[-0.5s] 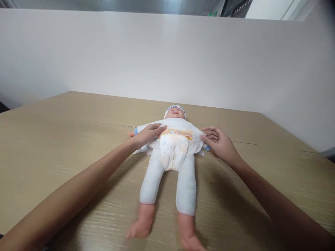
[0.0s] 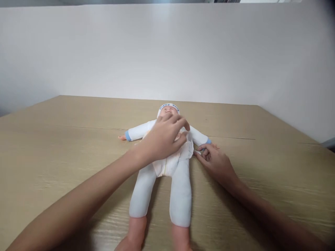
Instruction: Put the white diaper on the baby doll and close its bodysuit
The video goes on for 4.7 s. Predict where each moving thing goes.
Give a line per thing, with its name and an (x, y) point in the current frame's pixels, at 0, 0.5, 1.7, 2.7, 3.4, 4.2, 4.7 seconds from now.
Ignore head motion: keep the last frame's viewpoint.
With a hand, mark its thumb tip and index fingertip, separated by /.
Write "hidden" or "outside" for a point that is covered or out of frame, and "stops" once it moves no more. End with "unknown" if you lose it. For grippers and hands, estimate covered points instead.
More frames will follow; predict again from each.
white diaper: (170, 160) (169, 159) (166, 153) (164, 159) (164, 158) (167, 158) (163, 157)
left hand: (184, 133)/(188, 132) (194, 153)/(187, 142) (142, 145)/(144, 138) (159, 134)/(157, 144) (155, 148)/(155, 138) (157, 149)/(152, 133) (161, 206)/(156, 205)
right hand: (195, 152)/(199, 152) (196, 152)/(206, 160) (184, 157)/(176, 138) (152, 145)/(149, 132) (154, 140)/(162, 145) (162, 140)/(167, 136) (177, 202)/(170, 208)

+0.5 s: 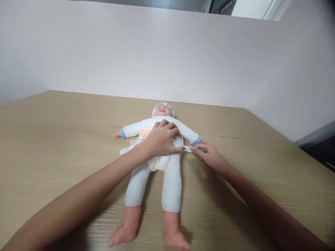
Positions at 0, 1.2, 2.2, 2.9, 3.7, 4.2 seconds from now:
white diaper: (162, 155) (159, 149) (157, 154) (158, 153) (161, 153) (157, 152)
left hand: (185, 149)/(180, 139) (138, 141)/(139, 134) (154, 130)/(152, 140) (150, 144)/(150, 135) (151, 145)/(147, 130) (153, 194)/(149, 194)
right hand: (188, 148)/(197, 156) (176, 152)/(170, 135) (147, 141)/(144, 129) (149, 136)/(156, 141) (156, 136)/(161, 133) (169, 191)/(162, 196)

